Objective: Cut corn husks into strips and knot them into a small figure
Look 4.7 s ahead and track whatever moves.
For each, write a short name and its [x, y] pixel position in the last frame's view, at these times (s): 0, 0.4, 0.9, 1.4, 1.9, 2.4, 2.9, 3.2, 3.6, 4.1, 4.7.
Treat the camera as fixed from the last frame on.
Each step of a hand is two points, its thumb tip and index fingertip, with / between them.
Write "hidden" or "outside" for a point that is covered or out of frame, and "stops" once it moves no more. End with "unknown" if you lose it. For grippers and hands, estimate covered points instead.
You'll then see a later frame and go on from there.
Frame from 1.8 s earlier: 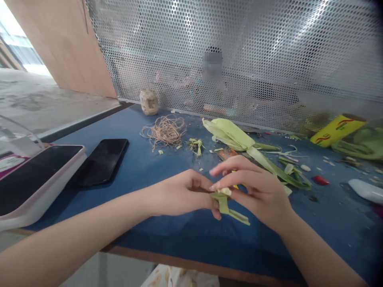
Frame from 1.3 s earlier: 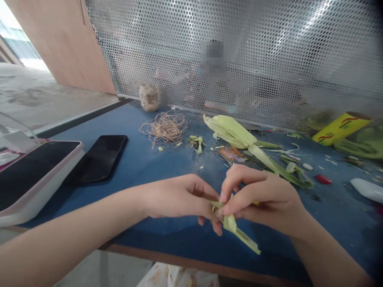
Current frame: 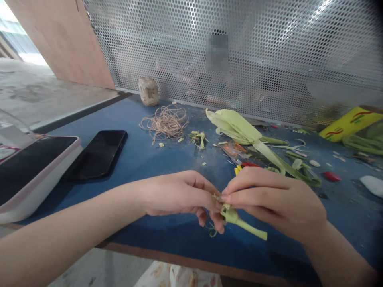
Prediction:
knotted corn husk figure: [230, 215] [229, 217] [225, 210] [222, 207] [221, 202] [216, 194] [212, 194] [212, 191] [208, 190] [211, 184] [226, 177]
left hand: [225, 211]/[228, 221] [225, 211]/[229, 221] [225, 229]/[231, 234] [223, 220]/[223, 222] [221, 211]/[220, 221] [219, 205]/[218, 217] [203, 202]/[215, 212] [203, 199]/[215, 209] [209, 200]/[220, 191] [209, 193]/[210, 145] [207, 187]/[212, 147]
right hand: [240, 204]/[225, 206] [241, 207]/[230, 215] [238, 206]/[230, 215] [238, 203]/[228, 213] [229, 201]/[232, 212] [228, 197]/[222, 200] [226, 201]/[219, 210] [227, 199]/[218, 206] [223, 195]/[216, 204] [205, 204]/[208, 170] [220, 180]/[226, 179]

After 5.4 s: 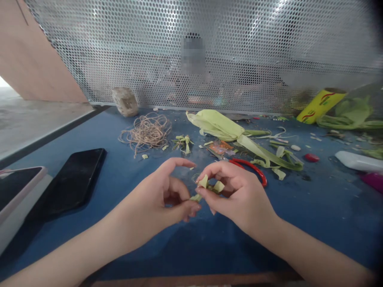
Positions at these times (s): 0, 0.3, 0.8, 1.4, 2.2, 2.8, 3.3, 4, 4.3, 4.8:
knotted corn husk figure: [206, 187] [197, 177] [189, 182] [192, 174] [188, 173] [193, 183] [198, 180] [202, 178] [204, 185] [203, 172]
left hand: [201, 203]/[194, 169] [199, 183]/[197, 178] [183, 167]/[193, 161] [181, 169]/[195, 159] [200, 180]/[199, 182] [189, 169]/[195, 167] [189, 176]/[181, 184] [188, 161]/[185, 171] [199, 192]/[190, 190] [195, 192]/[179, 199]
right hand: [200, 192]/[203, 185] [197, 186]/[194, 174] [198, 182]/[188, 172] [194, 182]/[202, 180] [208, 184]/[209, 198] [206, 190]/[197, 174] [193, 187]/[194, 188] [195, 182]/[199, 184] [195, 197]/[199, 191] [201, 181]/[202, 183]

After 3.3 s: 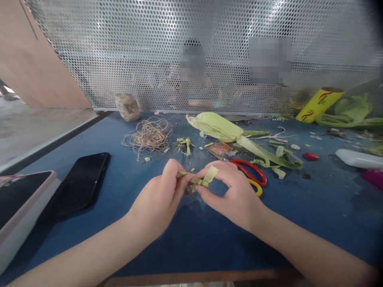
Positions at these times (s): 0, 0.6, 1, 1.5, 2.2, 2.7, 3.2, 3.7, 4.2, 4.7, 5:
knotted corn husk figure: [199, 180] [202, 178] [205, 184] [204, 172] [191, 180] [193, 186] [194, 190] [201, 180] [204, 178] [214, 175] [205, 183]
left hand: [190, 176]/[183, 184] [188, 161]/[187, 171] [200, 191]/[191, 189] [196, 191]/[181, 197] [200, 185]/[201, 184] [201, 190]/[202, 191] [204, 195]/[204, 198] [192, 185]/[202, 185] [191, 185]/[188, 189] [200, 195]/[187, 209] [194, 184]/[192, 168]
right hand: [194, 187]/[195, 187] [196, 182]/[200, 183] [196, 196]/[200, 190] [202, 181]/[202, 182] [205, 176]/[202, 180] [202, 182]/[211, 187] [206, 178]/[217, 185] [195, 194]/[193, 178] [198, 187]/[198, 187] [203, 182]/[206, 186] [196, 194]/[196, 192]

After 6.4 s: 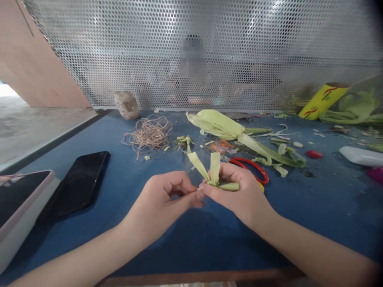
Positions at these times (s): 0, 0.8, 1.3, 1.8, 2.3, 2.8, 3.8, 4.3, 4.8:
knotted corn husk figure: [212, 179] [193, 179] [188, 182] [190, 181] [192, 178] [204, 174] [210, 164] [210, 173] [214, 180]
left hand: [205, 194]/[197, 204] [205, 193]/[199, 173] [201, 195]/[203, 196] [199, 190]/[200, 191] [182, 166]/[189, 170] [198, 175]/[200, 177] [207, 190]/[201, 166] [193, 182]/[190, 186] [191, 185]/[191, 194]
right hand: [199, 188]/[210, 188] [203, 186]/[205, 193] [208, 187]/[212, 199] [213, 182]/[220, 195] [213, 178]/[216, 186] [199, 182]/[203, 182] [210, 169]/[211, 176] [206, 173]/[210, 155] [199, 189]/[199, 183]

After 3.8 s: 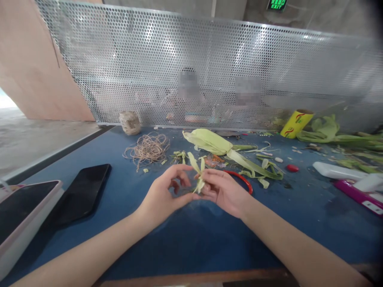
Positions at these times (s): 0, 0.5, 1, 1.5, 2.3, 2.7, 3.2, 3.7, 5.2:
knotted corn husk figure: [199, 175] [201, 182] [203, 187] [197, 182] [191, 187] [187, 191] [183, 178] [184, 173] [188, 176]
left hand: [197, 196]/[193, 176] [186, 189]/[184, 193] [185, 191]/[184, 199] [192, 193]/[187, 189] [188, 182]/[191, 183] [191, 185]/[192, 191] [178, 173]/[178, 165] [177, 173]/[176, 164] [234, 139]/[229, 138]
right hand: [199, 177]/[200, 184] [196, 182]/[200, 168] [191, 194]/[191, 189] [195, 187]/[195, 174] [195, 190]/[187, 191] [189, 203]/[185, 194] [270, 174]/[272, 176] [252, 164]/[249, 161] [240, 129]/[225, 123]

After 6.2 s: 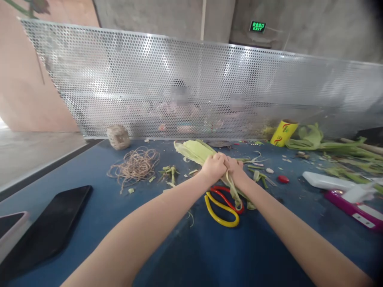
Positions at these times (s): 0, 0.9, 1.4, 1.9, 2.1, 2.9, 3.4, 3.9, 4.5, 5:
long corn husk leaf: [232, 187] [215, 188] [199, 173] [178, 152] [169, 161] [159, 175] [142, 180] [138, 182] [129, 183] [133, 185]
red and yellow scissors: [221, 204] [221, 204] [221, 204] [221, 204] [221, 204] [221, 204] [218, 206] [217, 207] [209, 184] [199, 214]

